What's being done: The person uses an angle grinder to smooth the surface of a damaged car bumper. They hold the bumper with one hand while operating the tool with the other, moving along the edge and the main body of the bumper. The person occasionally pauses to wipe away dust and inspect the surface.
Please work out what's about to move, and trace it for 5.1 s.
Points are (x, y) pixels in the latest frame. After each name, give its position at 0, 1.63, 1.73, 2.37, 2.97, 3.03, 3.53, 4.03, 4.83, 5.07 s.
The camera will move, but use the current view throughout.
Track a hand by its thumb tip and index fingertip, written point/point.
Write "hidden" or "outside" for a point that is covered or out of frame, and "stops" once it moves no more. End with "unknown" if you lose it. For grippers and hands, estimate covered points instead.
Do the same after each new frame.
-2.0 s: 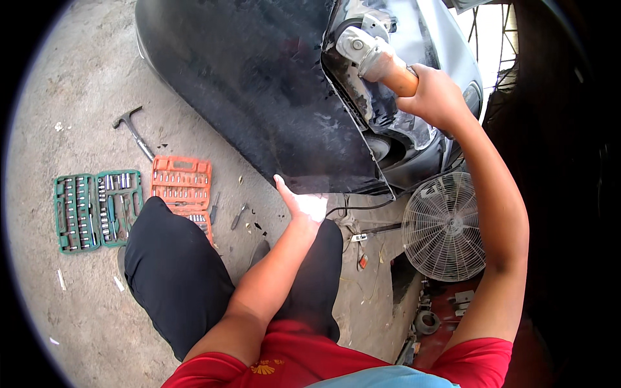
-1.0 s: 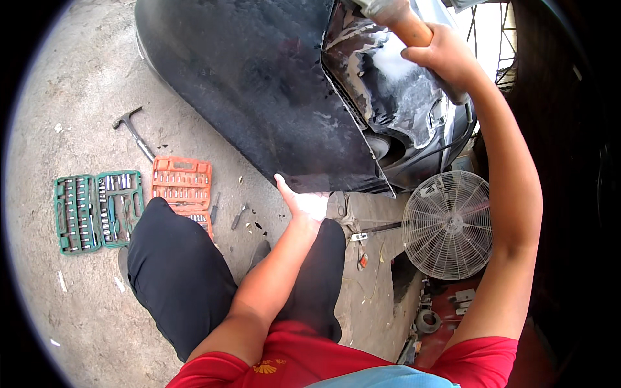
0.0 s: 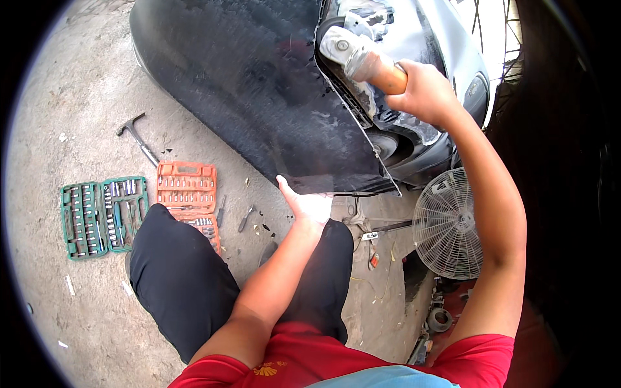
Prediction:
orange angle grinder: (385, 76) (386, 102) (388, 103) (406, 189) (356, 224) (362, 216) (376, 178) (373, 173) (373, 167) (372, 167)
black car bumper: (244, 82) (254, 97) (257, 97) (255, 99) (269, 113) (272, 114) (271, 114) (267, 108) (249, 102) (247, 103)
right hand: (395, 98)/(405, 83) (399, 125)/(409, 111) (399, 122)/(409, 109) (409, 205)/(417, 194) (347, 234)/(349, 234) (352, 223)/(354, 224) (370, 184)/(363, 183) (366, 179)/(360, 179) (365, 174)/(361, 175) (365, 174)/(360, 174)

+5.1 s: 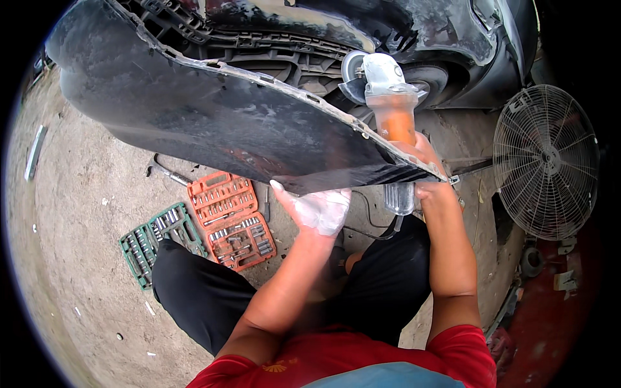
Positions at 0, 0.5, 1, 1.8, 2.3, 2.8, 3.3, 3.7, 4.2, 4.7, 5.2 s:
orange angle grinder: (398, 125) (409, 128) stops
right hand: (386, 142)/(385, 139) (400, 144)/(395, 139) (395, 143)/(391, 139) (395, 143)/(389, 138) (395, 143)/(389, 139) (399, 142)/(392, 140) stops

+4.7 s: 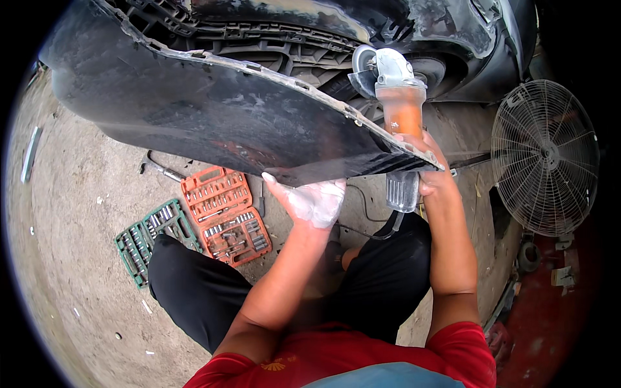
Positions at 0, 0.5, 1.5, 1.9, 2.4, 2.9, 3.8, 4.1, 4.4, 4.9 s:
orange angle grinder: (404, 119) (403, 119) (406, 121) (405, 116) (419, 119) (412, 122) (403, 127) (395, 126) stops
right hand: (399, 134)/(391, 133) (398, 133)/(389, 131) (402, 133)/(392, 133) (401, 129)/(392, 130) (414, 130)/(404, 129) (407, 135)/(397, 134) (385, 142)/(395, 136) (378, 140)/(388, 131) stops

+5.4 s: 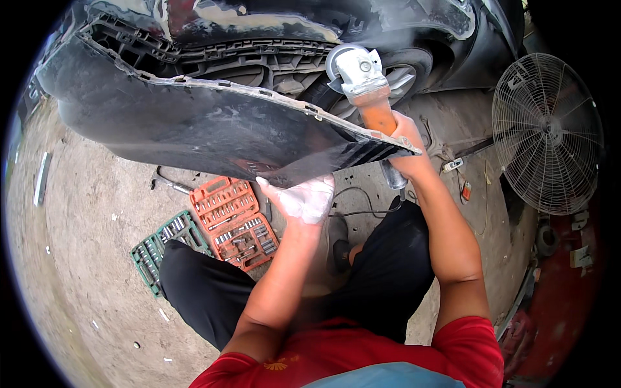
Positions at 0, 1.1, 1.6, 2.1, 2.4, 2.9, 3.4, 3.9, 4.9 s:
orange angle grinder: (377, 117) (378, 116) (365, 112) (376, 116) (371, 114) (375, 112) (380, 107) (364, 81) (265, 11)
black car bumper: (197, 124) (197, 123) (193, 125) (196, 124) (194, 126) (177, 125) (172, 127) (172, 125) (162, 123)
left hand: (258, 168)/(289, 140) (256, 164)/(291, 138) (257, 169)/(289, 140) (254, 169)/(289, 137) (251, 172)/(289, 140) (259, 172)/(292, 144) (260, 174)/(295, 146) (261, 175)/(300, 143) (265, 174)/(303, 141)
right hand: (358, 133)/(373, 124) (357, 131)/(374, 121) (349, 129)/(365, 119) (355, 130)/(370, 122) (352, 128)/(367, 120) (357, 125)/(369, 116) (363, 120)/(375, 109) (358, 101)/(368, 78) (272, 38)/(291, 5)

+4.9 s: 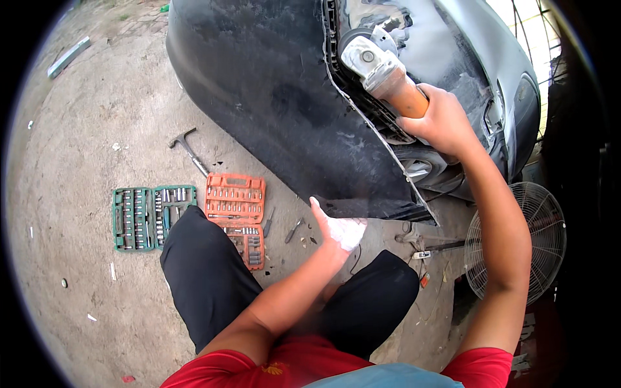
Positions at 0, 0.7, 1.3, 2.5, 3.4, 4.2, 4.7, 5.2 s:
orange angle grinder: (407, 98) (489, 176) (381, 291) (369, 246) (348, 342) (348, 336) hidden hidden
black car bumper: (277, 107) (285, 119) (295, 104) stops
left hand: (310, 196)/(345, 187) (311, 191)/(342, 183) (338, 190)/(343, 205) (359, 250)/(346, 251) (320, 226)/(322, 213) (313, 226)/(311, 208) (308, 82)/(303, 18) (403, 86)/(411, 37)
right hand: (404, 120)/(418, 104) (473, 186)/(482, 174) (373, 290)/(374, 289) (372, 244)/(362, 236) (351, 337)/(347, 332) (333, 315)/(331, 318) (432, 224)/(424, 226) (328, 234)/(332, 221)

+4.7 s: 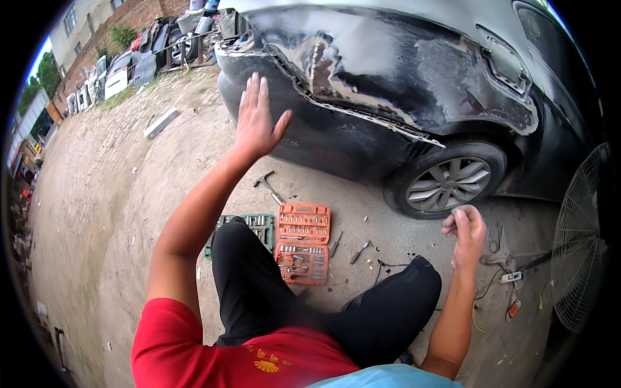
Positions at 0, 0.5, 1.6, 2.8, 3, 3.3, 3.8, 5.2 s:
left hand: (290, 114)/(264, 79) (376, 87)/(353, 45) (440, 87)/(435, 44) (338, 41)/(316, 1) (302, 21)/(258, 4) (412, 15)/outside (417, 1)/outside (330, 40)/(299, 3)
right hand: (456, 213)/(451, 218) (351, 233)/(359, 224) (340, 243)/(346, 231) (339, 234)/(346, 222) (340, 237)/(347, 226) (331, 235)/(339, 225) (329, 221)/(337, 213) (335, 224)/(341, 216)

